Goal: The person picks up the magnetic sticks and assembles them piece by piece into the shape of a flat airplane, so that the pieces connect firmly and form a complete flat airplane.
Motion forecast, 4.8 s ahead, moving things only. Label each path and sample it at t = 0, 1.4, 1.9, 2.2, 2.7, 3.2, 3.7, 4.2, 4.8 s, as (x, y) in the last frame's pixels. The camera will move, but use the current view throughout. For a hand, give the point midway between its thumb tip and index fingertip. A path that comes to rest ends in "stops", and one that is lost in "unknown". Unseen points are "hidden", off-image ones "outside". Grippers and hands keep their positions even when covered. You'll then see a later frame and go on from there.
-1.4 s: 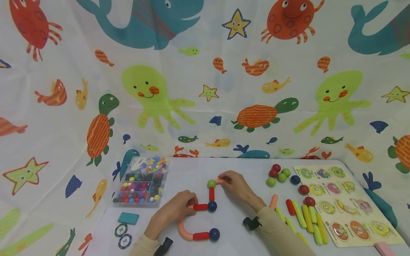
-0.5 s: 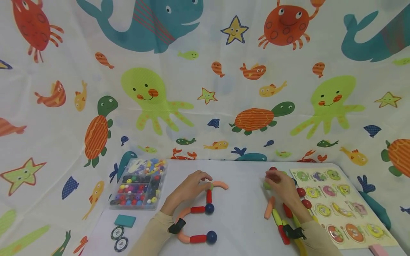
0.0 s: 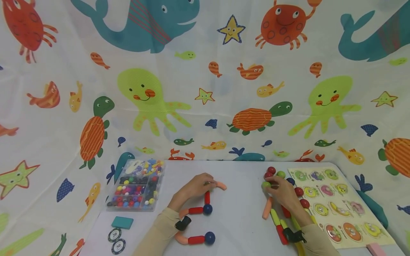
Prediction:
green magnetic ball: (266, 186) (227, 188) stops
straight pink magnetic stick: (267, 208) (267, 208) (267, 208) (267, 208) (267, 208) (268, 209) (265, 208) (254, 201) (235, 206)
left hand: (212, 188) (212, 188) (210, 189) (204, 192) (199, 197) (200, 197) (200, 197) (200, 197) (203, 200)
right hand: (262, 184) (224, 187) (233, 185) (249, 185) (274, 195) (264, 202) (260, 201) (250, 194) (231, 199)

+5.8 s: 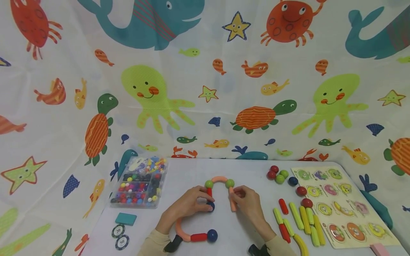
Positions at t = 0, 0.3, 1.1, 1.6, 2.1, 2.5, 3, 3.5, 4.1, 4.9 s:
dark blue magnetic ball: (293, 181) (293, 181) (293, 182) (292, 181) (292, 177) (283, 175) (252, 195) (240, 211) (236, 214) (236, 216)
left hand: (209, 207) (209, 207) (209, 205) (209, 196) (224, 195) (230, 199) (231, 202) (231, 200) (230, 201) (206, 199)
right hand: (229, 194) (233, 191) (294, 177) (292, 181) (291, 178) (281, 175) (249, 195) (236, 212) (232, 214) (268, 196)

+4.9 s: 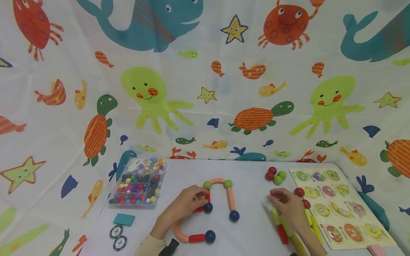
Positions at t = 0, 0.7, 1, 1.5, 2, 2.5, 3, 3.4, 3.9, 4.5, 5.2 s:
short red magnetic stick: (281, 206) (281, 205) (276, 201) (236, 197) (221, 206) (219, 208) stops
left hand: (205, 200) (203, 203) (205, 207) (206, 209) (206, 209) (206, 209) (212, 210) (212, 211) (213, 211) (207, 210) (183, 213)
right hand: (266, 196) (277, 208) (270, 203) (230, 199) (214, 209) (212, 210) (230, 208) (230, 217) (228, 212) (232, 210) (228, 211)

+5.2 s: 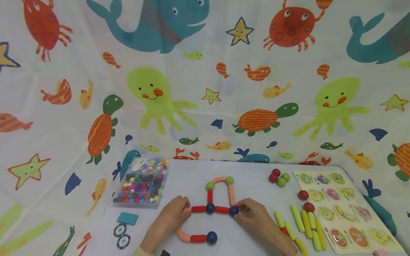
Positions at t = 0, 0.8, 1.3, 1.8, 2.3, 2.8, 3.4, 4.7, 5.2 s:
magnetic stick and ball assembly: (202, 209) (202, 187) (201, 186) stops
curved pink magnetic stick: (218, 179) (217, 163) (215, 161) stops
green magnetic ball: (229, 181) (226, 163) stops
straight pink magnetic stick: (231, 195) (229, 175) stops
dark blue magnetic ball: (234, 210) (231, 186) (230, 186) stops
short red magnetic stick: (222, 210) (220, 187) (219, 185) stops
short red magnetic stick: (284, 232) (284, 232) (284, 232) (284, 232) (284, 232) (284, 232) (284, 232) (283, 230) (282, 220)
short lime green magnetic stick: (279, 219) (279, 219) (279, 219) (279, 219) (279, 219) (279, 219) (279, 219) (272, 218) (269, 214)
left hand: (186, 213) (189, 192) (193, 219) (193, 216) (196, 213) (198, 214) stops
right hand: (231, 212) (228, 189) (227, 188) (225, 187) (236, 186) (264, 190) (280, 207) (275, 231) (273, 222)

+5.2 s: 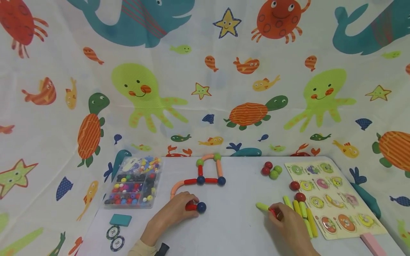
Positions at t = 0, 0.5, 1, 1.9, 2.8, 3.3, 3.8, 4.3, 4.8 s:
short red magnetic stick: (275, 212) (280, 204) (248, 204) (206, 220) (200, 222) stops
red magnetic ball: (295, 186) (295, 186) (295, 186) (295, 186) (295, 186) (295, 186) (294, 186) (293, 185) (279, 180)
right hand: (266, 214) (269, 202) (241, 204) (202, 220) (200, 220) (242, 193) (295, 181) (293, 184) (277, 180)

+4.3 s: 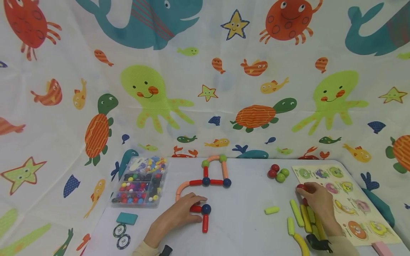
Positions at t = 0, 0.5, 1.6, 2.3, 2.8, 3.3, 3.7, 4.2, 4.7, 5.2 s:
red magnetic ball: (300, 188) (286, 183) (229, 213) (211, 232) (209, 234) stops
curved yellow magnetic stick: (302, 244) (302, 244) (302, 244) (302, 244) (302, 244) (302, 244) (302, 244) (299, 253) (286, 251) (273, 245)
left hand: (201, 212) (199, 210) (204, 224) (205, 221) (205, 222) (207, 227) (206, 229) stops
right hand: (300, 188) (284, 183) (225, 214) (207, 232) (206, 233) (235, 217) (277, 215) (288, 242) (281, 246) (269, 244)

